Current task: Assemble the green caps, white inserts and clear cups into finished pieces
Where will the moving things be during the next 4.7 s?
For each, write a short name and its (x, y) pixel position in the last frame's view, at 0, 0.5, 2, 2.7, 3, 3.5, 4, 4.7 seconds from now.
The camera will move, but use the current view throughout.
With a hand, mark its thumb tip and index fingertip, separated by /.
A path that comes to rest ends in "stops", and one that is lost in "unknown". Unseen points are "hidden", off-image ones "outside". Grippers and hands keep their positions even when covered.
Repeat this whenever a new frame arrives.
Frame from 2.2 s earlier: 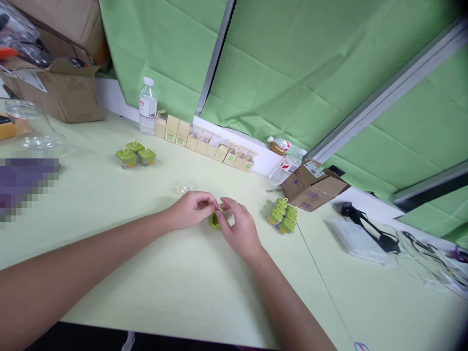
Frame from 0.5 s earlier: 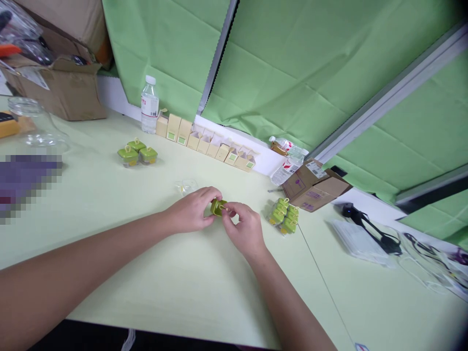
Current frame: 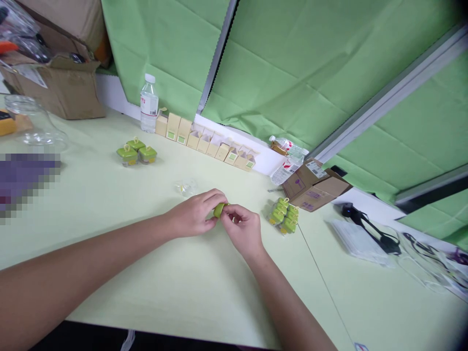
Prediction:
right hand: (225, 214)/(220, 215) (226, 211)/(221, 212) (225, 208)/(230, 204) (225, 208)/(225, 210) stops

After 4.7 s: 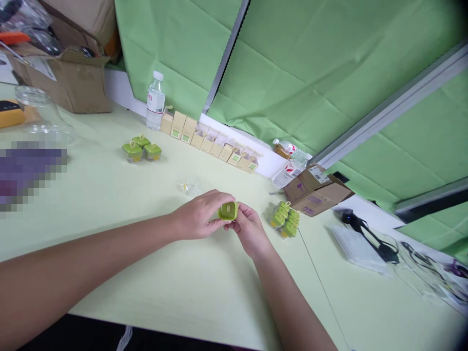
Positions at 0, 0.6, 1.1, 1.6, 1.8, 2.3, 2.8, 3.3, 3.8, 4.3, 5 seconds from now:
green cap: (228, 211) (222, 213) (219, 214) (215, 211) (214, 211) (212, 210) (211, 211) (212, 210) (210, 212) (210, 214) (211, 219)
small cream loop pin: (228, 209) (221, 211) (218, 214) (215, 209) hidden hidden hidden hidden hidden hidden hidden
white insert: hidden hidden hidden (232, 211) (235, 205) (225, 208) (221, 208) (231, 208) (219, 210) (218, 211) (213, 212)
left hand: (225, 218)/(237, 204) (227, 220)/(237, 203) (231, 225)/(232, 211) (224, 218)/(226, 207) (219, 217)/(223, 208) (214, 214)/(219, 207) (213, 213)/(218, 209) (212, 214)/(218, 208) (214, 214)/(218, 210) (213, 216)/(217, 211) (214, 220)/(218, 212)
right hand: (231, 206)/(228, 213) (227, 205)/(223, 218) (225, 207)/(223, 220) (228, 215)/(227, 206) (232, 207)/(236, 201) (225, 212)/(228, 204) (221, 213)/(225, 205) (227, 210)/(233, 199) (218, 215)/(224, 205) (218, 217)/(222, 207) (213, 225)/(212, 203)

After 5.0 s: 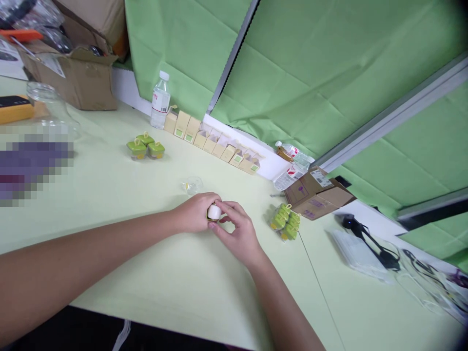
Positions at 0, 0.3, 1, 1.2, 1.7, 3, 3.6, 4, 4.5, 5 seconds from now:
green cap: (212, 218) (210, 207) (212, 213) (212, 215) (211, 216) (211, 218) (211, 216) (209, 207) (229, 214) (247, 203)
white insert: (214, 212) (217, 207) (217, 211) (218, 213) (217, 212) (216, 214) (216, 211) (216, 203) (221, 215) (240, 202)
left hand: (216, 220)/(220, 212) (219, 218)/(226, 200) (216, 219)/(224, 210) (216, 221)/(223, 211) (215, 221)/(223, 211) (216, 222)/(222, 211) (216, 219)/(224, 208) (224, 212)/(227, 200) (232, 235)/(241, 203) (198, 190)/(202, 167)
right hand: (214, 224)/(214, 202) (220, 219)/(220, 197) (222, 221)/(219, 206) (221, 222)/(219, 207) (221, 222)/(218, 208) (220, 224)/(215, 209) (219, 221)/(222, 205) (222, 213)/(221, 206) (227, 208)/(223, 209) (248, 203)/(245, 202)

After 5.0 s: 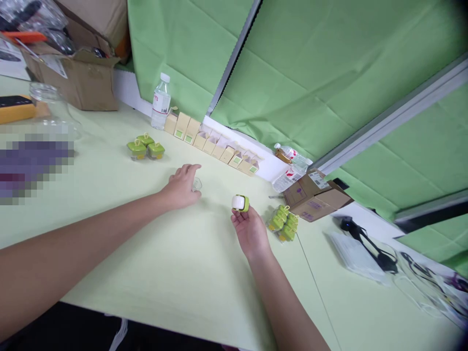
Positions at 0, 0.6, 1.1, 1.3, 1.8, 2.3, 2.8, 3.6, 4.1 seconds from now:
green cap: (245, 204) (230, 207) (215, 215) (213, 216) (212, 219) (217, 216) (252, 225) (282, 239) hidden
white insert: (238, 203) (222, 210) hidden hidden hidden hidden hidden hidden hidden
clear cup: (196, 184) (214, 211) (212, 225) (213, 225) (213, 226) (213, 227) (250, 233) (280, 246) hidden
left hand: (196, 191)/(201, 168) (218, 223)/(226, 201) (219, 235)/(223, 213) (220, 232)/(222, 214) (219, 236)/(226, 212) (221, 223)/(229, 192) (212, 198)/(221, 200) (210, 202)/(219, 203) (170, 159)/(166, 145)
right hand: (246, 204)/(243, 202) (240, 204)/(238, 206) (225, 212)/(223, 210) (220, 216)/(218, 216) (218, 214)/(216, 215) (220, 214)/(218, 217) (256, 220)/(254, 223) (289, 238)/(289, 235) (252, 214)/(253, 217)

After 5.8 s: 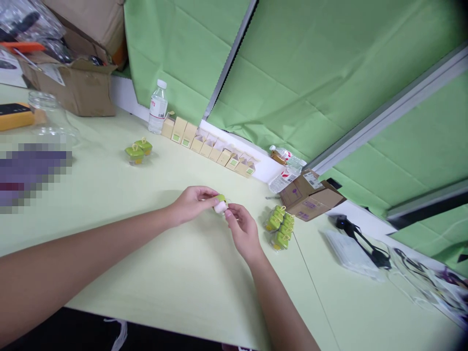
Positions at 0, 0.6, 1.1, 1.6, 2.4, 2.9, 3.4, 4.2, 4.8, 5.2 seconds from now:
green cap: (221, 199) (223, 211) (222, 212) (220, 213) (206, 198) (208, 203) (212, 210) (218, 212) (219, 214) (221, 216)
white insert: (220, 207) (221, 218) (220, 220) (219, 222) (220, 222) (219, 220) hidden hidden hidden hidden
small cream loop pin: hidden hidden hidden hidden hidden hidden hidden (215, 207) (219, 209) (229, 220)
left hand: (221, 202)/(220, 197) (216, 221)/(234, 207) (213, 221)/(236, 217) (209, 218)/(232, 212) (209, 202)/(215, 199) (210, 207)/(217, 203) (215, 210)/(223, 201) (219, 214)/(223, 212) (219, 216)/(223, 217) (222, 216)/(225, 218)
right hand: (227, 211)/(226, 206) (222, 213)/(218, 215) (216, 216)/(215, 215) (217, 221)/(215, 221) (219, 226)/(221, 210) (222, 219)/(221, 208) (217, 218)/(215, 216) (226, 214)/(224, 212) (219, 221)/(222, 209) (216, 224)/(221, 204)

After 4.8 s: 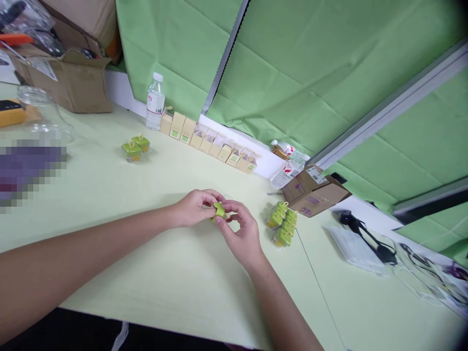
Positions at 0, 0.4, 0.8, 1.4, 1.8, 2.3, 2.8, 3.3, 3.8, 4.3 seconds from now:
green cap: (219, 212) (221, 213) (227, 210) (224, 215) (210, 224) (209, 225) (211, 222) (210, 220) (209, 221) (209, 224)
small cream loop pin: (219, 206) (229, 217) (217, 201) (208, 191) (208, 196) (216, 207) (224, 208) (214, 219) hidden hidden
left hand: (219, 213)/(223, 214) (222, 213)/(225, 215) (217, 199)/(216, 202) (212, 186)/(210, 187) (212, 188)/(208, 187) (219, 201)/(217, 194) (215, 232)/(224, 204) (210, 230)/(217, 219) (210, 231)/(219, 220) (210, 232)/(220, 225)
right hand: (219, 219)/(222, 206) (216, 222)/(221, 201) (222, 218)/(229, 200) (217, 221)/(224, 206) (202, 232)/(213, 231) (219, 218)/(217, 206) (228, 213)/(226, 206) (219, 221)/(213, 221) (217, 222)/(208, 225) (218, 225)/(213, 235)

